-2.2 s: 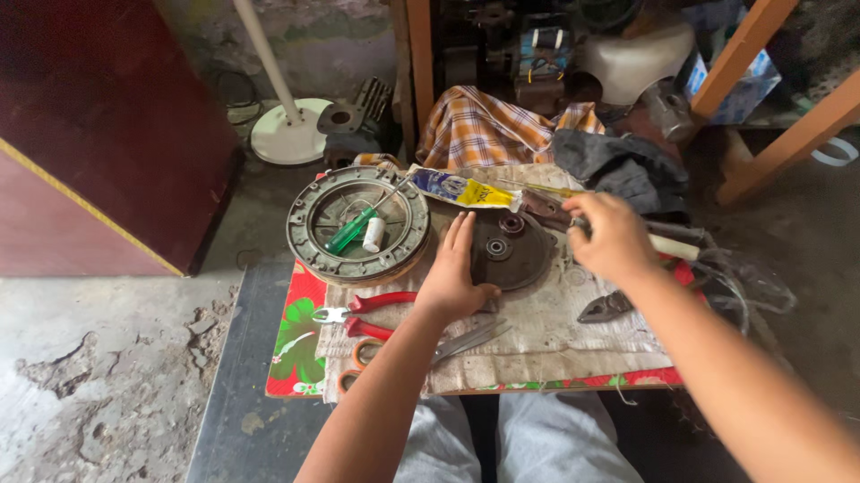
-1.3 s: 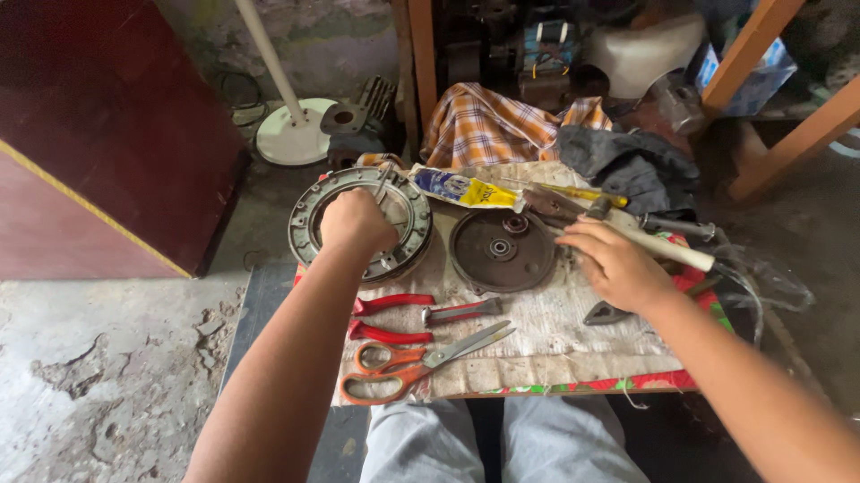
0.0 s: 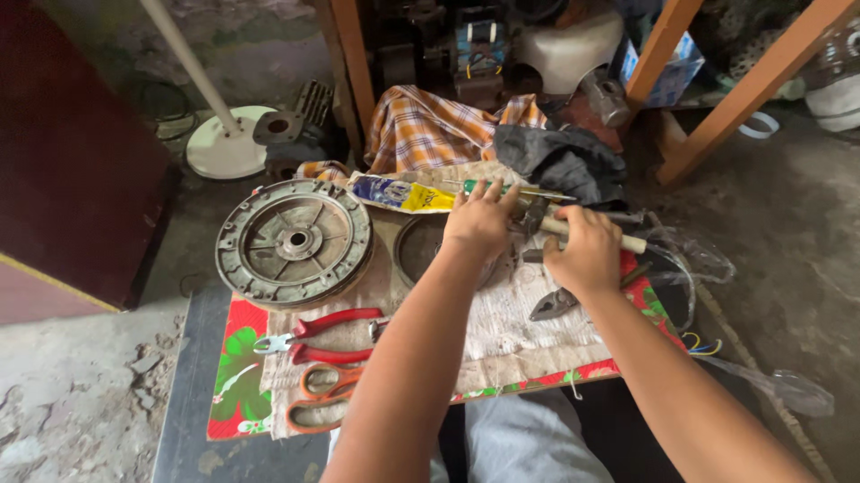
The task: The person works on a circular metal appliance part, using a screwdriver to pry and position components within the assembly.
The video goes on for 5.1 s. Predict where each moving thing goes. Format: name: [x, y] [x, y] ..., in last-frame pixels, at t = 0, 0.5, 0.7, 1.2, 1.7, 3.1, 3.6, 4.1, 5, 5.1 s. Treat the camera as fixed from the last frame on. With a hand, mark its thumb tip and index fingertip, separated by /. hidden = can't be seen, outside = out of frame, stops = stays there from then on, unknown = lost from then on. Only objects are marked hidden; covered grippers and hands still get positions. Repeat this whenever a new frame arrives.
grey ribbed round metal plate: [296, 240] [295, 242] [300, 242] [294, 236] [310, 171] [253, 207] [239, 199] [276, 189] [460, 265] [459, 266]
dark brown round cover with bearings: [441, 250] [441, 250] [441, 250] [441, 250] [441, 250] [440, 253] [441, 235] [301, 280] [303, 251] [303, 251]
left hand: [505, 220]/[518, 187] [301, 224]/[292, 203] [258, 253]/[224, 225] [235, 227]/[212, 225] [247, 176]/[241, 172] [193, 251]/[186, 255] [182, 246]/[173, 250] [218, 231]/[201, 231] [413, 267]/[402, 251] [411, 267]/[402, 251]
right hand: [551, 239]/[559, 217] [546, 240]/[555, 220] [548, 241]/[557, 222] [549, 242]/[556, 222] [548, 244]/[555, 223] [475, 259]/[479, 264] [481, 227]/[479, 234] [318, 221]/[316, 239] [523, 242]/[530, 261] [519, 244]/[534, 263]

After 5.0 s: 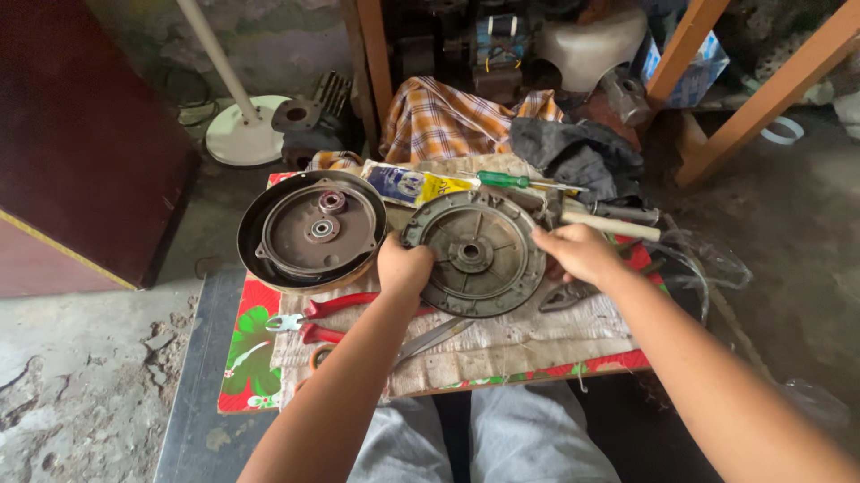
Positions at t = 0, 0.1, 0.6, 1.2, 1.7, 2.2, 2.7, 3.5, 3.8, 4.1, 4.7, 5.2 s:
green-handled screwdriver: [527, 182] [527, 182] [513, 184] [539, 160] [519, 176] [547, 171] [504, 184] [493, 190] [497, 191] [496, 187] [498, 188] [486, 201]
left hand: [425, 252]/[415, 236] [423, 251]/[415, 236] [424, 256]/[410, 238] [432, 251]/[406, 229] [499, 212]/[493, 213] [465, 184]/[475, 184] [437, 176]/[429, 172] [451, 188]/[437, 187] [458, 190]/[443, 189] [458, 184]/[444, 182] [451, 183]/[438, 181] [463, 194]/[450, 192]
right hand: [535, 231]/[541, 251] [531, 233]/[545, 253] [487, 194]/[491, 165] [547, 161]/[571, 121] [521, 165]/[525, 153] [567, 146]/[574, 147] [533, 184]/[550, 182] [536, 182]/[537, 184] [538, 183]/[537, 185] [543, 183]/[550, 186] [542, 191]/[558, 178] [521, 194]/[528, 190]

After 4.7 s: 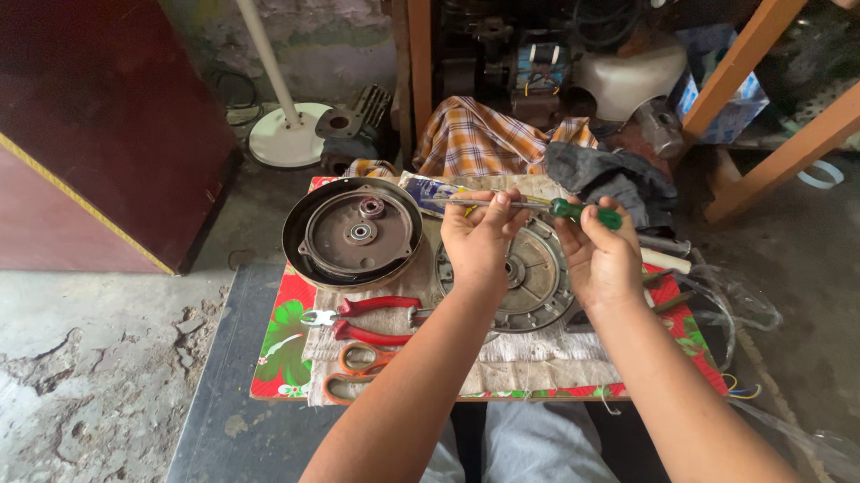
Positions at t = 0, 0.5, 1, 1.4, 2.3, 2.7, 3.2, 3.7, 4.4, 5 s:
green-handled screwdriver: [543, 207] [529, 218] [566, 226] [571, 228] [544, 243] [542, 249] [540, 250] [540, 250] [535, 231] [538, 236]
left hand: [501, 197]/[488, 195] [510, 209]/[497, 206] [494, 222]/[499, 246] [529, 261]/[523, 266] [544, 266]/[534, 260] [538, 268]/[531, 260] [538, 269]/[532, 260] [514, 295]/[507, 251] stops
right hand: [588, 212]/[604, 202] [567, 214]/[574, 210] [594, 206]/[606, 204] [593, 205]/[605, 198] [547, 201]/[552, 207] [558, 190]/[552, 211] [562, 194]/[555, 218] [554, 193]/[554, 216] [547, 179]/[538, 188] [520, 192]/[554, 199]

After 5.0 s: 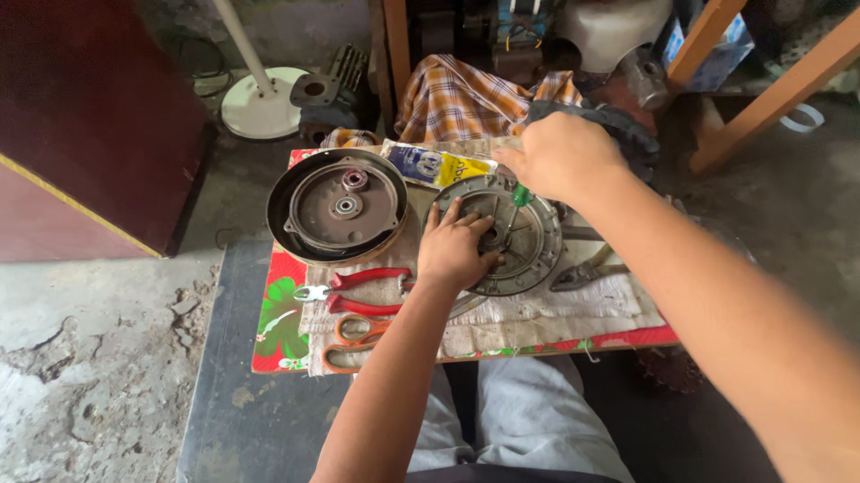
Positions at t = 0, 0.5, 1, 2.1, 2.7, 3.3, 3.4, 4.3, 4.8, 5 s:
green-handled screwdriver: [520, 200] [522, 209] [523, 209] [521, 207] [531, 213] [522, 210] [522, 214] [515, 209] [523, 200] [540, 190]
right hand: [501, 156]/[535, 161] [519, 201]/[517, 188] [518, 185]/[529, 180] [532, 205]/[505, 196] [526, 210]/[536, 195] [521, 211]/[518, 194] [521, 205]/[524, 198] [518, 132]/[520, 175] [531, 128]/[529, 159] [551, 120]/[542, 144]

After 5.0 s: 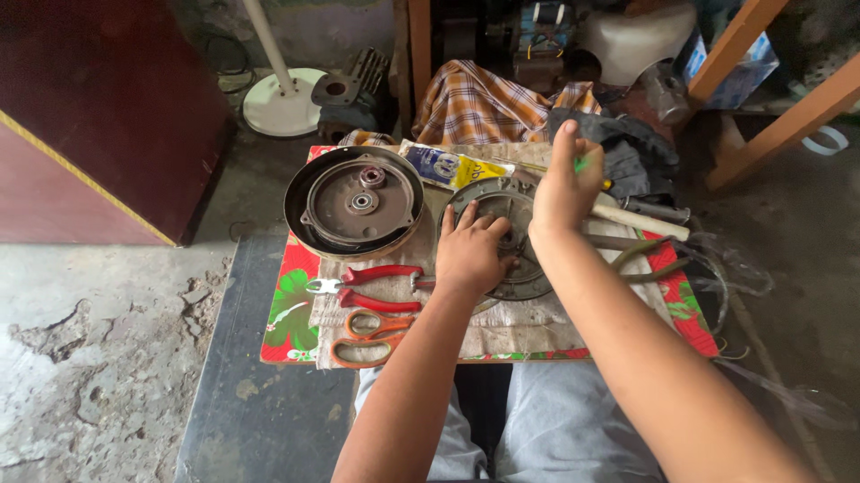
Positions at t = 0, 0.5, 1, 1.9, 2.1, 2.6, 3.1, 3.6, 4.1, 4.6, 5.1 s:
green-handled screwdriver: [556, 196] [542, 196] [468, 232] [550, 220] stops
left hand: [513, 263]/[504, 230] [512, 262]/[502, 232] [505, 244]/[500, 217] [521, 251]/[522, 248] [517, 256]/[519, 252] [520, 245]/[521, 244] [523, 251]/[523, 253] [529, 245]/[528, 249] [531, 243]/[529, 247] [519, 259]/[518, 252] [531, 246]/[530, 249]
right hand: [570, 126]/[560, 151] [555, 141]/[564, 150] [463, 225]/[467, 221] [545, 228]/[548, 210] stops

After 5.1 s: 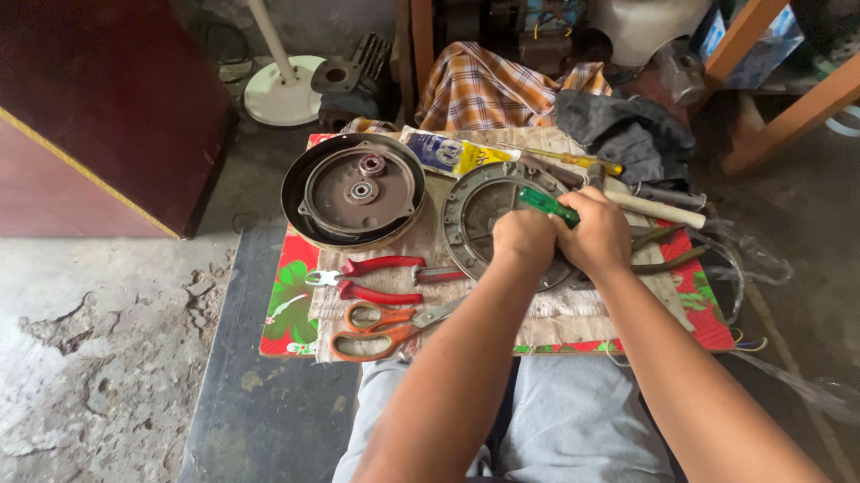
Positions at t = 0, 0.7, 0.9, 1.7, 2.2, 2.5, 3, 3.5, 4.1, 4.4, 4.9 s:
green-handled screwdriver: [560, 211] [564, 209] [571, 202] [580, 184] [564, 185] [545, 178] [549, 165] [540, 171] [549, 168] [551, 175] [552, 181]
left hand: [539, 237]/[539, 240] [530, 266]/[519, 206] [532, 265]/[517, 207] [531, 263]/[513, 205] stops
right hand: [551, 217]/[560, 201] [556, 217]/[564, 202] [561, 203]/[568, 194] [571, 153]/[569, 187] [547, 158]/[553, 196] [522, 161]/[541, 155] [527, 157]/[547, 150] [517, 174]/[541, 147] [537, 171]/[557, 139] [537, 177]/[572, 144] [540, 182]/[572, 148]

